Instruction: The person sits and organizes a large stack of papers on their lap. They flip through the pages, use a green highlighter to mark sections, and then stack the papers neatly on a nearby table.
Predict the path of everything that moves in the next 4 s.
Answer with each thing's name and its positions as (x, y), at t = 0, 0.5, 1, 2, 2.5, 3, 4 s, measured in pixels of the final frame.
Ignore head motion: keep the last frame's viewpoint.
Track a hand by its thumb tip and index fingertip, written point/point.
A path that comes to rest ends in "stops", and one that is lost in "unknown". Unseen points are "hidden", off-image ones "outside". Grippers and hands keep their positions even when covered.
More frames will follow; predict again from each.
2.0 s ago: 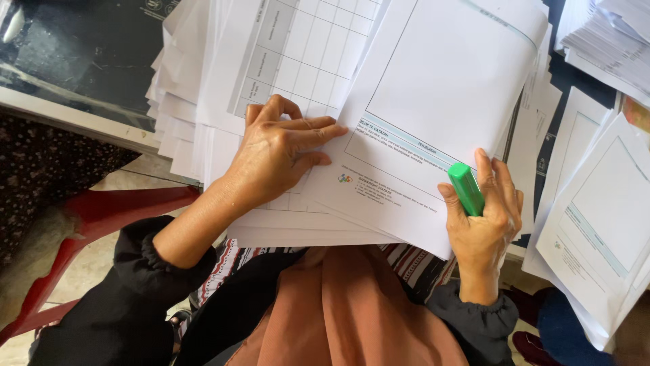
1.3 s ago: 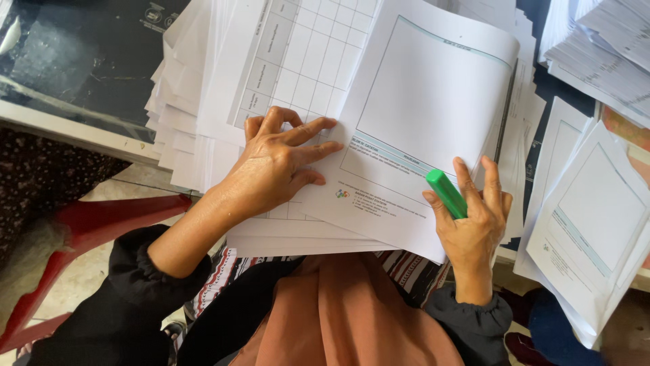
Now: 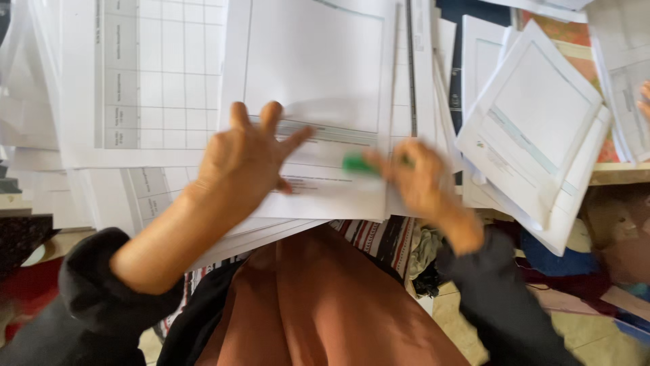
green highlighter: (370, 164) (430, 236) (585, 265) (489, 241) (406, 277) (497, 307) (496, 256)
white printed form booklet: (310, 97) (326, 154) (563, 140) (554, 113) stops
white printed form booklet: (203, 66) (203, 66) (271, 50) (350, 93) (335, 89) (345, 94) (347, 144)
left hand: (291, 195)/(311, 129) (341, 267)/(338, 220) (274, 168)/(264, 144) (377, 215)/(371, 180) (373, 170)/(372, 183) (451, 221)/(448, 224) (243, 278)/(281, 253)
right hand: (380, 178)/(367, 157) (412, 243)/(408, 245) (589, 246)/(596, 259) (487, 193)/(495, 203) (392, 218)/(396, 212) (485, 298)/(496, 275) (467, 236)/(472, 230)

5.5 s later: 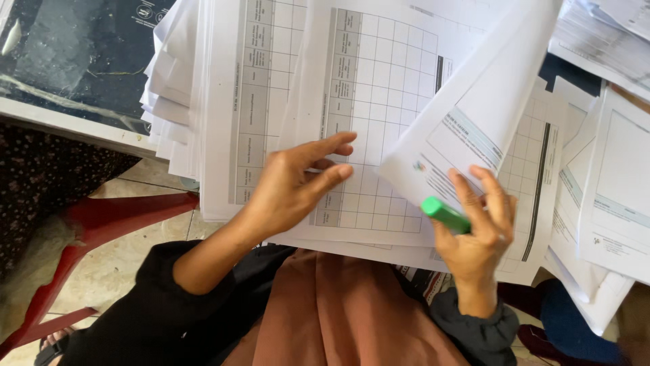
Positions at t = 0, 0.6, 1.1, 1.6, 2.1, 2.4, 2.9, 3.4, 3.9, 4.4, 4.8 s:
green highlighter: (446, 216) (507, 267) (478, 213) (429, 191) (413, 186) (410, 184) (407, 185) (442, 104) (433, 201) (508, 258) outside
white printed form booklet: (437, 117) (462, 132) (411, 113) (396, 113) (387, 111) (384, 109) (380, 109) (374, 113) (367, 118) (402, 164) (631, 209)
white printed form booklet: (523, 183) (523, 183) (523, 183) (523, 183) (523, 183) (523, 183) (523, 183) (523, 183) (523, 183) (523, 183) (442, 151)
left hand: (351, 175)/(356, 144) (385, 186)/(395, 145) (336, 169)/(345, 118) (307, 169)/(319, 125) (297, 171)/(303, 110) (296, 169)/(299, 109) (294, 176)/(321, 127) (327, 203)/(361, 158) (336, 202)/(364, 155) (425, 285)/(447, 261) (370, 244)/(430, 228)
right hand: (425, 210)/(459, 177) (520, 242)/(524, 246) (446, 217)/(479, 167) (408, 199)/(439, 160) (393, 195)/(423, 158) (390, 192)/(421, 156) (387, 197)/(419, 157) (456, 120)/(450, 99) (435, 207)/(442, 198) (481, 256)/(479, 259) (649, 300)/outside

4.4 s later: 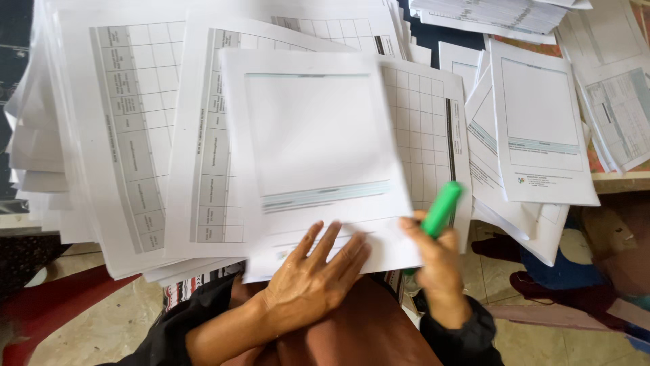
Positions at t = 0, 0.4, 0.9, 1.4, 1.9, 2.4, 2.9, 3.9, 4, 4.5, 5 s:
green highlighter: (435, 222) (601, 231) (490, 217) (327, 261) (322, 187) (316, 186) (327, 116) (389, 250) (399, 242) (551, 244) (588, 240)
white printed form booklet: (320, 163) (541, 141) (525, 144) (525, 144) (525, 144) (525, 144) (525, 144) (525, 144) (525, 144) hidden hidden
white printed form booklet: (416, 142) (336, 143) (344, 133) (299, 113) (275, 123) (266, 114) (271, 119) (259, 131) (261, 130) (498, 120) (516, 142)
white printed form booklet: (137, 132) (137, 132) (137, 132) (137, 132) (137, 132) (137, 132) (137, 132) (137, 132) (137, 132) (285, 125) (277, 110)
left hand: (351, 274)/(364, 245) (299, 250)/(344, 218) (336, 240)/(356, 200) (266, 173)/(235, 116) (195, 206)/(186, 174) (194, 215)/(185, 176) (171, 212)/(222, 178) (295, 234)/(287, 224) (278, 191)/(259, 140) (272, 196)/(263, 137) (308, 202)/(306, 143)
right hand: (410, 228)/(412, 231) (575, 220)/(580, 222) (459, 197)/(464, 200) (306, 235)/(322, 192) (303, 197)/(320, 151) (298, 197)/(312, 154) (330, 127)/(322, 99) (368, 252)/(358, 257) (370, 248)/(365, 245) (539, 221)/(547, 228) (580, 221)/(583, 232)

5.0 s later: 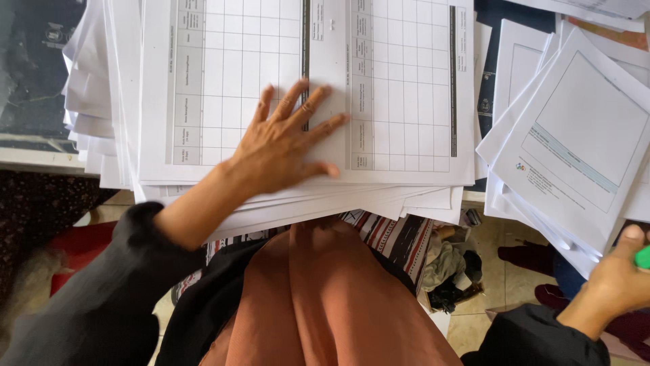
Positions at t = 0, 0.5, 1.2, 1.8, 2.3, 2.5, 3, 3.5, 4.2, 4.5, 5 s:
green highlighter: (643, 258) (639, 246) (513, 215) (332, 241) (339, 170) (331, 169) (322, 165) (366, 92) (389, 221) (396, 234) (608, 266)
white printed form booklet: (320, 76) (322, 60) (361, 102) (339, 86) (284, 84) (275, 84) (276, 82) (290, 99) (301, 101) (298, 95) (582, 121)
white printed form booklet: hidden hidden (175, 62) (175, 62) (175, 62) (175, 62) (175, 62) (175, 62) (175, 62) (175, 62) (321, 46)
left hand: (340, 176)/(345, 115) (325, 158)/(337, 114) (371, 207)/(376, 205) (302, 140)/(291, 75) (215, 163)/(208, 124) (216, 167)/(206, 125) (207, 166)/(225, 131) (272, 197)/(280, 138) (323, 226)/(328, 182) (342, 223)/(347, 217) (363, 148)/(360, 130)
right hand: (637, 237)/(639, 249) (615, 233)/(636, 231) (501, 198)/(488, 199) (336, 201)/(336, 187) (335, 159)/(330, 129) (319, 161)/(324, 130) (303, 170)/(318, 130) (376, 104)/(367, 79) (386, 233)/(383, 208) (387, 238)/(373, 239) (603, 241)/(632, 241)

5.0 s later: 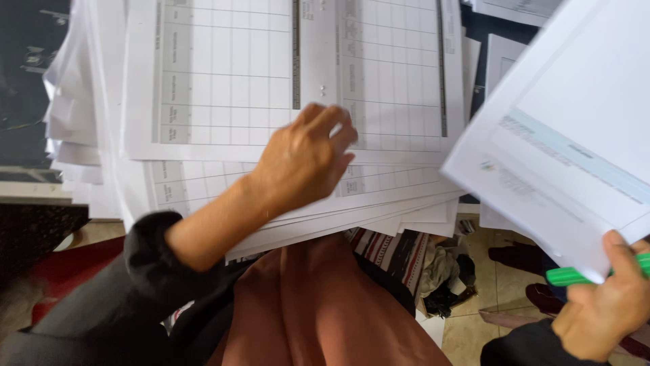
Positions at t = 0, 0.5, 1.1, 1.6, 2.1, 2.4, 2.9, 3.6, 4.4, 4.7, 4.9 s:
green highlighter: (599, 271) (637, 251) (517, 230) (358, 266) (356, 203) (375, 206) (397, 214) (422, 241) (365, 216) (364, 227) (360, 226)
white printed form booklet: (569, 132) (559, 142) stops
white printed form booklet: (310, 61) (306, 72) (370, 119) (346, 107) (349, 98) (367, 93) (298, 116) (378, 111) (328, 105) (311, 106) (304, 107)
left hand: (357, 166)/(354, 147) (324, 146)/(342, 160) (408, 233)/(409, 215) (308, 163)/(310, 112) (410, 120)/(375, 50) (483, 137)/(485, 53) (281, 152)/(298, 114) (338, 204)/(348, 157) (256, 180)/(253, 139) (227, 191)/(228, 157) (225, 196)/(224, 163)
right hand: (593, 247)/(620, 247) (621, 230)/(640, 230) (490, 210)/(484, 228) (338, 235)/(353, 209) (363, 193)/(351, 184) (376, 201)/(366, 198) (370, 228)/(405, 171) (425, 197)/(436, 194) (393, 199)/(373, 180) (381, 205)/(369, 183) (379, 207)/(363, 183)

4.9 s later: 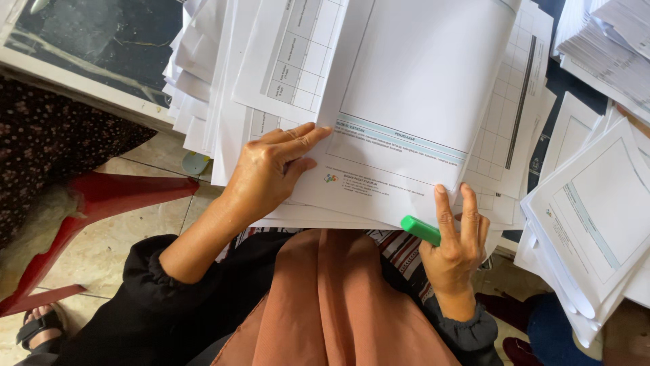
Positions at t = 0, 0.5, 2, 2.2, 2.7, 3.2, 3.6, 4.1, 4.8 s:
green highlighter: (421, 231) (430, 229) (449, 193) (468, 91) (460, 172) (484, 278) (486, 240) (551, 262) (612, 317)
white printed form booklet: (406, 107) (402, 101) (395, 101) (390, 107) (390, 109) (398, 113) (405, 111) (430, 156) (603, 222)
white printed form booklet: (289, 56) (289, 56) (289, 56) (289, 56) (289, 56) (289, 56) (289, 56) (289, 56) (434, 106)
left hand: (317, 165)/(331, 134) (314, 172)/(330, 140) (365, 171)/(416, 145) (365, 161)/(418, 145) (360, 200)/(420, 141) (412, 259)/(443, 230) (420, 249)/(436, 204) (417, 204)/(433, 174) (441, 195)/(448, 191)
right hand: (442, 219)/(442, 192) (456, 238)/(439, 194) (455, 210)/(455, 182) (474, 112)/(472, 88) (455, 175)/(449, 157) (485, 273)/(444, 259) (459, 238)/(454, 259) (533, 254)/(530, 252) (609, 304)/(597, 299)

